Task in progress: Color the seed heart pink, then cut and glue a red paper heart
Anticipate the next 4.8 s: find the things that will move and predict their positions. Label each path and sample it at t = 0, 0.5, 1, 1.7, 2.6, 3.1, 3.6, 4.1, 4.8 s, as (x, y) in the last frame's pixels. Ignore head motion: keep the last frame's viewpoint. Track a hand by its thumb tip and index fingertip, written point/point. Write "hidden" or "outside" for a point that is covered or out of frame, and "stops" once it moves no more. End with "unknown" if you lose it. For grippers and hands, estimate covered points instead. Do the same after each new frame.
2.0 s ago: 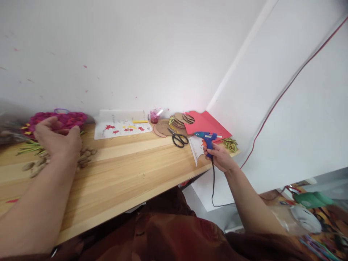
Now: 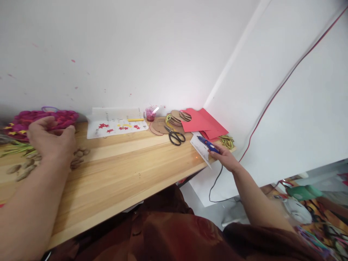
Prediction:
blue hot glue gun: (210, 146) (203, 144) stops
red paper with curved cutout: (196, 121) (196, 121) (197, 120) (157, 137) (130, 141) stops
cardboard heart with green loop: hidden hidden hidden hidden hidden hidden hidden (193, 106) (176, 117)
uncut red paper sheet: (215, 126) (215, 126) (215, 126) (215, 126) (208, 116) (211, 114) (204, 113) stops
right hand: (210, 151)/(207, 144) (212, 150)/(204, 143) (198, 136)/(195, 134) (129, 160)/(140, 123) (197, 128)/(199, 127) (197, 123)/(201, 126) (184, 118)/(185, 115) (195, 104)/(196, 102) (179, 118)/(177, 117)

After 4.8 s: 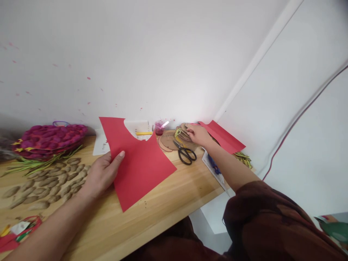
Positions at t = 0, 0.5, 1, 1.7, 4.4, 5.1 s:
red paper with curved cutout: (137, 162) (137, 162) (131, 159) (105, 143) (125, 154) (120, 151)
cardboard heart with green loop: (186, 132) (193, 121) (176, 140) (136, 150) (159, 141) (158, 141)
left hand: (128, 152)/(128, 151) (126, 150)/(127, 150) (117, 145)/(120, 142) (116, 148)/(113, 137) (98, 143)/(97, 135) (94, 138)/(89, 134)
right hand: (190, 133)/(187, 131) (198, 123)/(195, 124) (192, 148)/(185, 139) (145, 146)/(148, 134) (149, 146)/(150, 137) (157, 135)/(147, 138)

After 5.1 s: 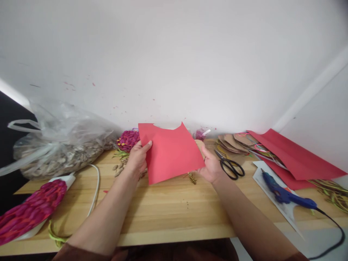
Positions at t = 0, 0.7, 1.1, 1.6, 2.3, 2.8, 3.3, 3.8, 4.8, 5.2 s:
red paper with curved cutout: (170, 153) (172, 152) (163, 145) (177, 152) (192, 133) (162, 139) (156, 137) (158, 138) (148, 138) (147, 138)
cardboard heart with green loop: (200, 148) (203, 146) (199, 151) (206, 149) (218, 144) (179, 155) (175, 151) (175, 156) (167, 149) (167, 149)
left hand: (156, 140)/(152, 138) (160, 145)/(157, 142) (153, 140)/(149, 135) (166, 148)/(162, 144) (168, 151)/(167, 142) (170, 149)/(178, 148) (167, 148)/(170, 146) (165, 145)/(173, 145) (161, 146)/(166, 143) (160, 147)/(167, 143)
right hand: (200, 143)/(190, 144) (198, 146)/(192, 144) (205, 143)/(197, 140) (202, 143)/(196, 140) (208, 147)/(208, 137) (188, 166)/(173, 167) (190, 155)/(190, 143) (187, 155)/(188, 144) (187, 154)/(189, 160) (180, 163)/(181, 169)

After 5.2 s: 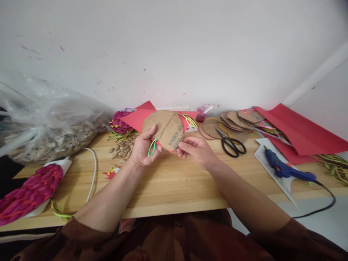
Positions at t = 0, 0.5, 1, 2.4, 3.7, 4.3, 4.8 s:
cardboard heart with green loop: (164, 129) (166, 127) (168, 125) (170, 123) (169, 126) stops
left hand: (156, 127)/(164, 122) (150, 122)/(152, 118) (147, 121)/(155, 118) (151, 121)/(158, 119) (156, 126)/(158, 122) stops
right hand: (178, 143)/(180, 149) (180, 140)/(185, 147) (184, 137)/(185, 143) (185, 134)/(190, 141) (190, 133)/(188, 142) (186, 136)/(186, 142) (186, 136)/(186, 143)

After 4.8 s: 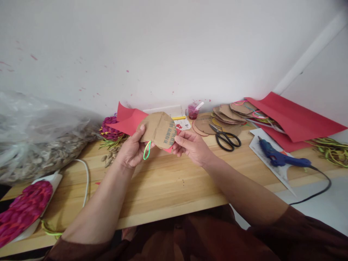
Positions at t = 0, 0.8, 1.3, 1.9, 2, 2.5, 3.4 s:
red paper with curved cutout: (132, 120) (128, 119) (129, 119) (137, 123) stops
cardboard heart with green loop: (158, 129) (158, 128) (157, 128) (164, 131) (167, 130) stops
left hand: (145, 127)/(149, 124) (152, 131)/(150, 128) (162, 137)/(160, 134) (168, 140)/(165, 135) (164, 137)/(160, 134) (148, 124)/(147, 131) (150, 126)/(148, 130)
right hand: (175, 137)/(177, 144) (174, 136)/(180, 141) (172, 137)/(178, 141) (177, 132)/(176, 132) (179, 130)/(178, 130) stops

